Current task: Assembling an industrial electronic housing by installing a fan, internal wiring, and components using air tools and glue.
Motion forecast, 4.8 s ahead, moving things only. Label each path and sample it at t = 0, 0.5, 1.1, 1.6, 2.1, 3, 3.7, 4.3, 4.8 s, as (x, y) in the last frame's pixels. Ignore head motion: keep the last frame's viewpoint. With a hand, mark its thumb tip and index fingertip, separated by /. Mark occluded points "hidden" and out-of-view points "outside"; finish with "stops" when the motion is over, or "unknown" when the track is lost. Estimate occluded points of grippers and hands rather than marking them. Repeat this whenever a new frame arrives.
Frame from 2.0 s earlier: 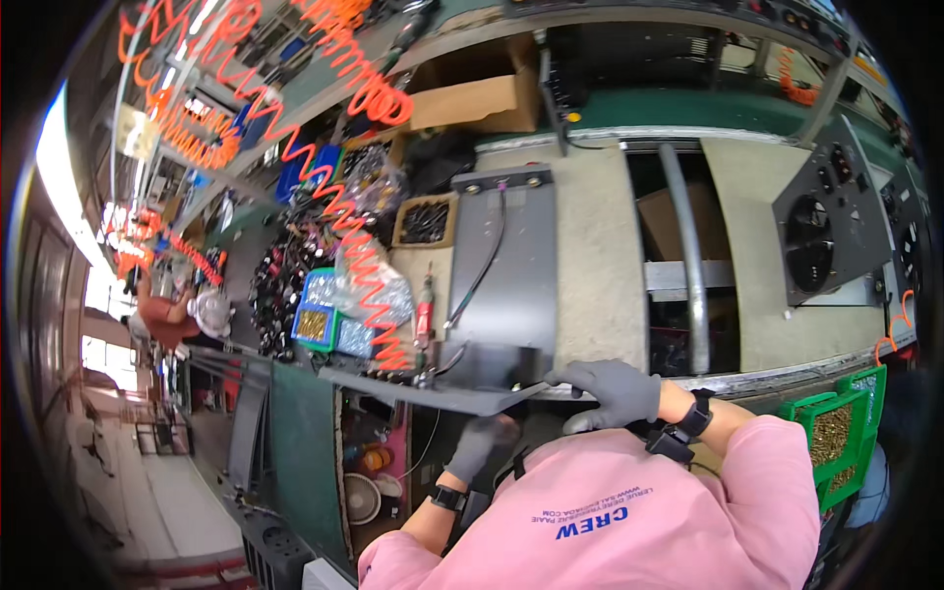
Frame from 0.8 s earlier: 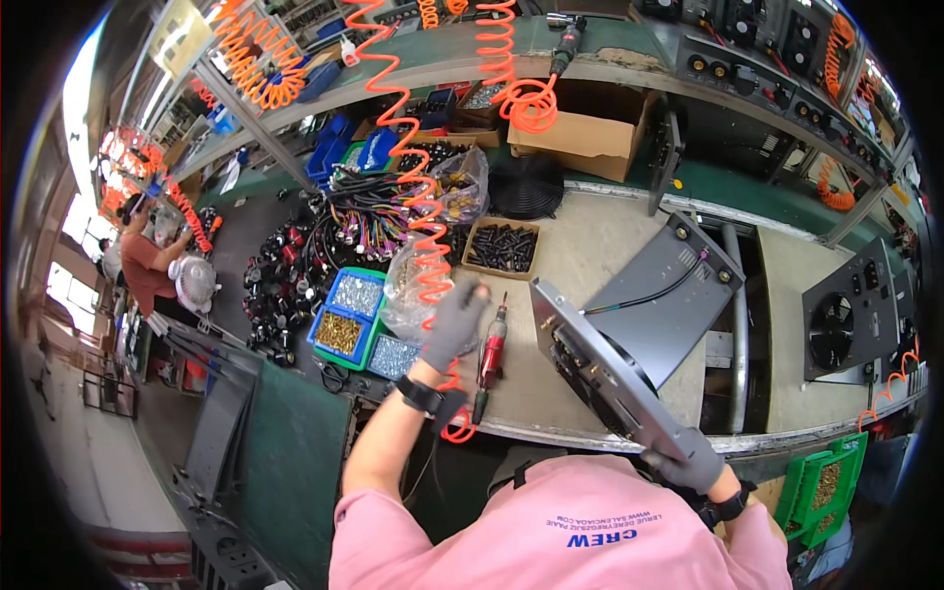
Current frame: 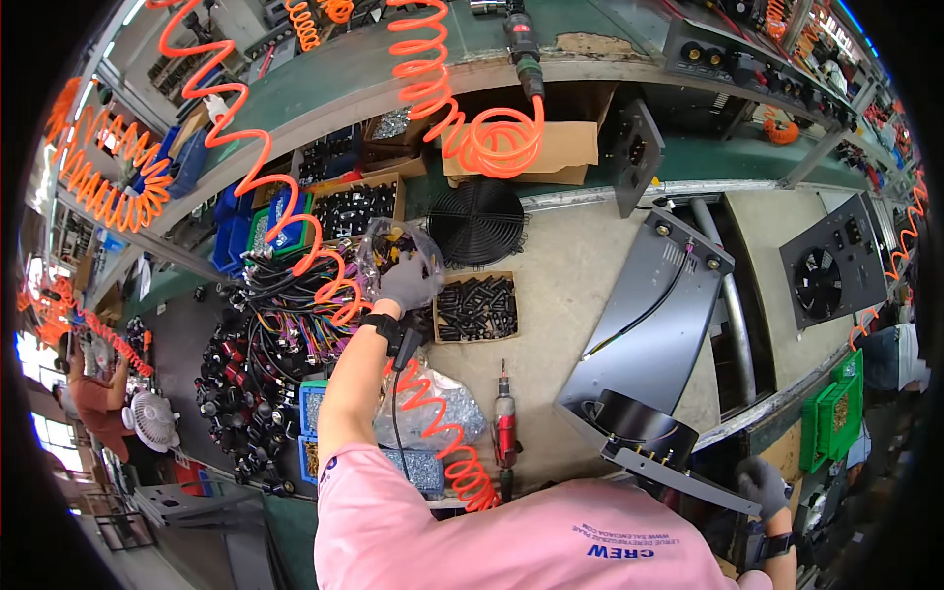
small black switch with yellow disc and wires: hidden hidden hidden (378, 349) (370, 273) (364, 263) (512, 464) (608, 502) (640, 465)
left hand: (429, 273)/(421, 266) (440, 270)/(433, 257) (399, 264)/(385, 253) (392, 362)/(405, 357) (378, 282)/(375, 279) (399, 270)/(382, 261) (516, 459)/(525, 449) (622, 498)/(618, 490) (662, 469)/(641, 455)
right hand: (744, 479)/(742, 472) (746, 441)/(745, 433) (740, 425)/(739, 418) (710, 370)/(706, 360) (716, 398)/(710, 388) (707, 386)/(700, 375) (678, 394)/(666, 384) (700, 445)/(683, 433) (683, 440)/(659, 431)

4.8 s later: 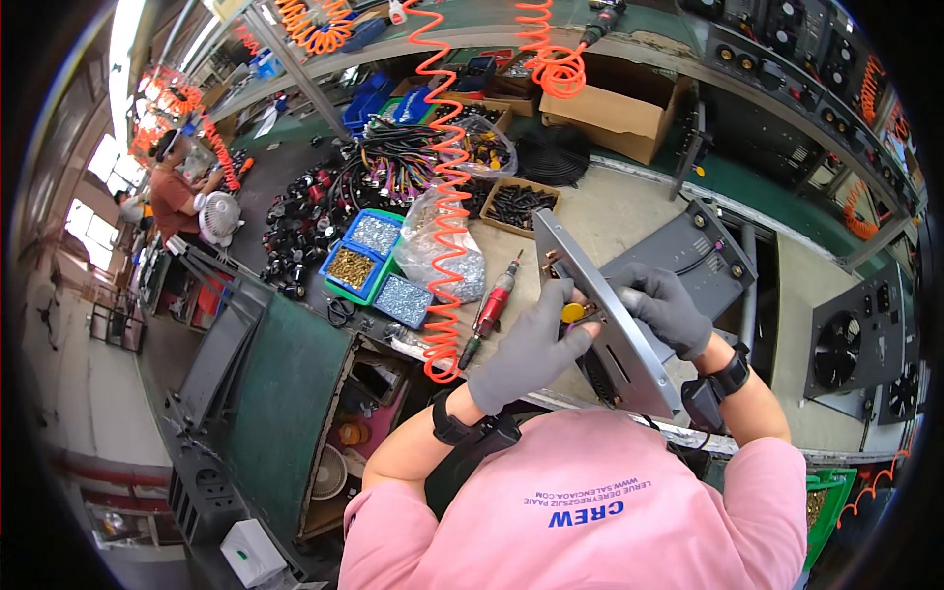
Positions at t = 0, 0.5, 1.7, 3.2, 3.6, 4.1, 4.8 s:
gray metal housing with fan: (627, 302) (636, 297) (627, 290) (653, 287) (647, 288) (641, 287) (625, 315)
small black switch with yellow disc and wires: (572, 313) (587, 326) (571, 321) (589, 318) (587, 316) (594, 312) (563, 327)
left hand: (590, 326)/(578, 308) (590, 319)/(585, 336) (548, 340)/(550, 312) (567, 336)/(561, 348) (562, 330)/(559, 348) (572, 325)/(561, 323) (601, 336)/(569, 317)
right hand: (617, 299)/(603, 297) (613, 316)/(594, 304) (604, 306)/(589, 303) (618, 306)/(598, 290) (614, 295)/(594, 284) (612, 294)/(599, 291) (734, 271)/(743, 261)

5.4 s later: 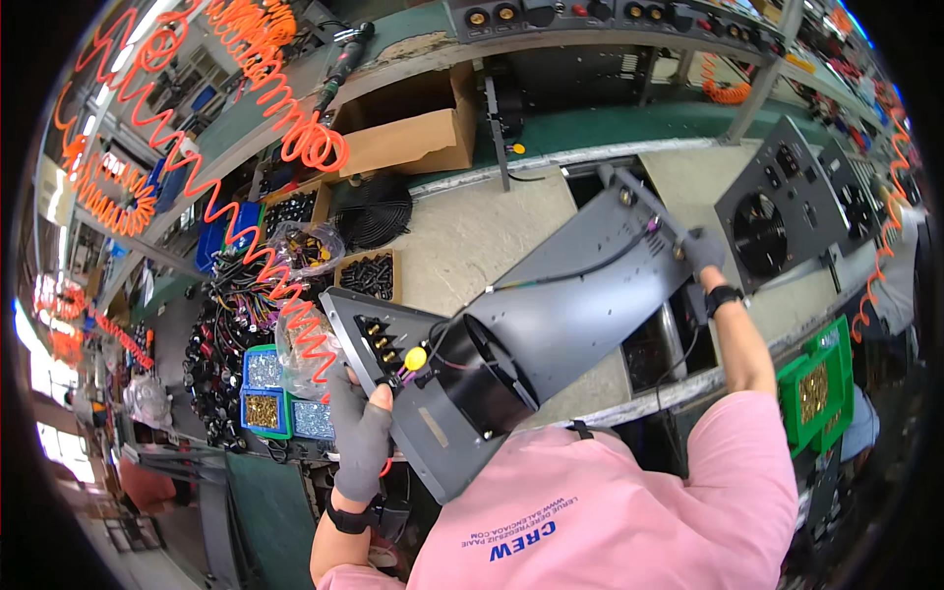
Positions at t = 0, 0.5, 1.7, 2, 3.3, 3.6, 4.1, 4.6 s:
gray metal housing with fan: (538, 332) (533, 288) (553, 272) (540, 269) (539, 289) stops
small black switch with yellow disc and wires: (411, 366) (409, 417) (457, 417) (457, 416) (492, 435) (490, 435) (488, 435) (477, 438)
blue hot glue gun: hidden hidden (745, 511) (747, 547) (499, 509) (502, 512) (511, 512) (517, 502)
left hand: (387, 390)/(368, 369) (399, 400)/(412, 398) (453, 428)/(472, 418) (434, 426)/(460, 413) (461, 442)/(478, 437) (461, 443)/(479, 434) (458, 441)/(478, 436) (449, 444)/(469, 436)
right hand: (682, 237)/(691, 235) (669, 122)/(696, 94) (722, 508)/(723, 517) (704, 536)/(718, 536) (470, 550)/(485, 534) (472, 554)/(487, 538) (481, 553)/(499, 534) (494, 552)/(500, 512)

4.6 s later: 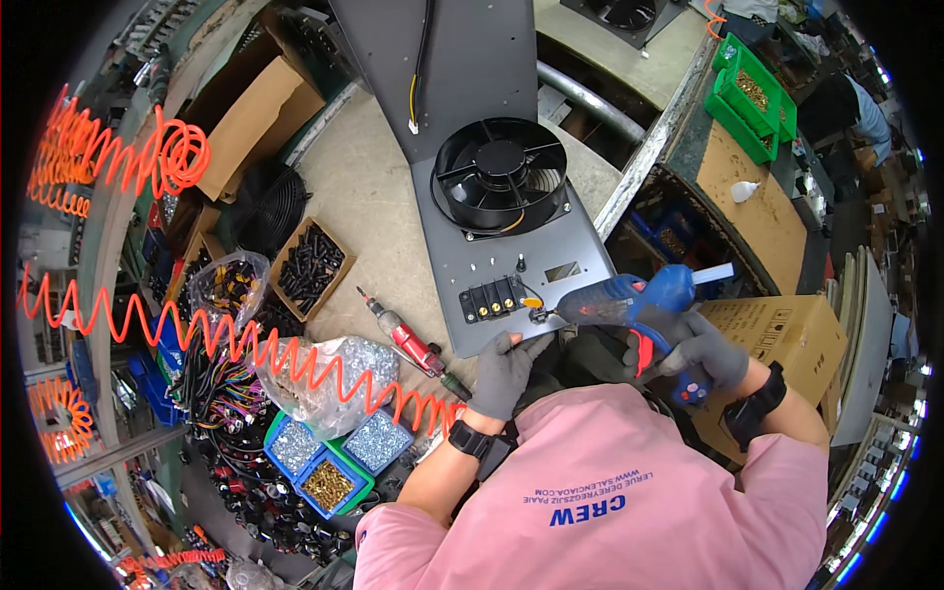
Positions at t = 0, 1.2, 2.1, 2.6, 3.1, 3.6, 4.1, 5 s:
gray metal housing with fan: (479, 130) (480, 153) (485, 147) (477, 141) (468, 120) (433, 123) (443, 118) (483, 131)
small black switch with yellow disc and wires: (535, 308) (523, 330) (504, 331) (502, 333) (490, 332) (464, 341) (465, 336) (502, 323)
blue hot glue gun: (643, 305) (522, 252) (599, 318) (601, 340) (738, 245) (765, 233) (773, 231) (773, 231)
small white glue bottle: (743, 190) (743, 190) (743, 190) (743, 190) (743, 190) (743, 190) (748, 195) (565, 293)
left hand: (517, 336)/(526, 314) (499, 352)/(510, 330) (489, 352)/(499, 334) (487, 353)/(499, 330) (476, 351)/(478, 336) (453, 366)/(455, 342) (452, 359)/(453, 329) (490, 348)/(493, 323)
right hand: (675, 366)/(636, 333) (587, 269)/(566, 276) (620, 375)/(596, 347) (620, 392)/(602, 360) (715, 290)/(700, 264) (750, 234)/(745, 241) (716, 203)/(733, 200) (568, 297)/(551, 277)

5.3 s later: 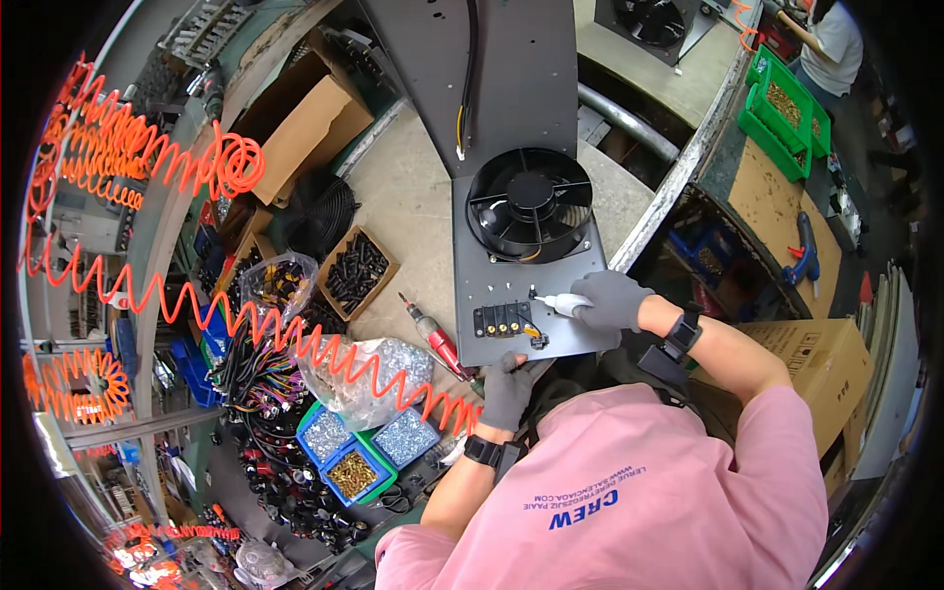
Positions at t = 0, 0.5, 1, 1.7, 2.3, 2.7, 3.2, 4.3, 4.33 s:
gray metal housing with fan: (513, 155) (514, 154) (515, 155) (506, 150) (500, 181) (516, 179) (534, 130) (578, 110) (578, 110)
small black switch with yellow disc and wires: (535, 338) (537, 338) (535, 339) (526, 344) (458, 391) (421, 337) (452, 140) (561, 114) (561, 113)
small white glue bottle: (566, 305) (564, 305) (563, 307) (676, 213) (771, 210) stops
left hand: (521, 359)/(527, 336) (523, 360)/(530, 343) (522, 360)/(528, 340) (516, 363)/(519, 342) (444, 403)/(440, 379) (423, 369)/(397, 347) (454, 192)/(430, 141) (558, 169)/(541, 119) (558, 173)/(544, 123)
right hand: (581, 310)/(579, 298) (575, 309)/(580, 302) (574, 312)/(580, 304) (678, 222)/(676, 214) (749, 232)/(764, 237) (583, 300)/(588, 252) (603, 300)/(610, 260) (595, 162)/(597, 103) (594, 161)/(598, 105)

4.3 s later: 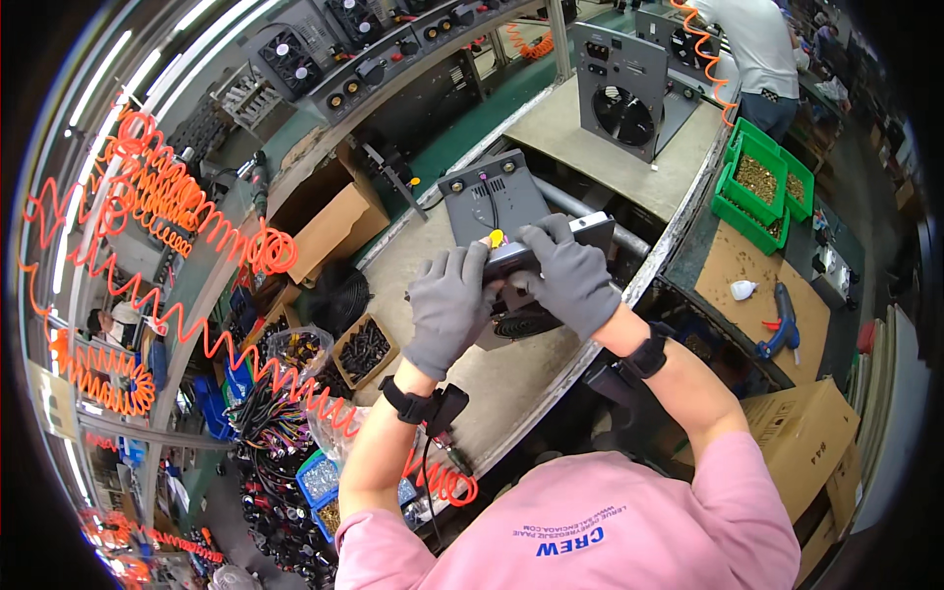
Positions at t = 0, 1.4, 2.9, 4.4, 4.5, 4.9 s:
gray metal housing with fan: (509, 236) (576, 325) (596, 501) (546, 457) (546, 456) (539, 436)
small black switch with yellow disc and wires: (496, 239) (630, 349) (659, 575) (536, 456) (537, 455) hidden
left hand: (496, 285)/(481, 248) (552, 413)/(566, 411) (526, 531)/(529, 537) (504, 436)/(488, 413) stops
right hand: (522, 275)/(523, 231) (636, 373)/(623, 410) outside (536, 457)/(531, 470) (535, 457)/(530, 470) (541, 439)/(543, 442)

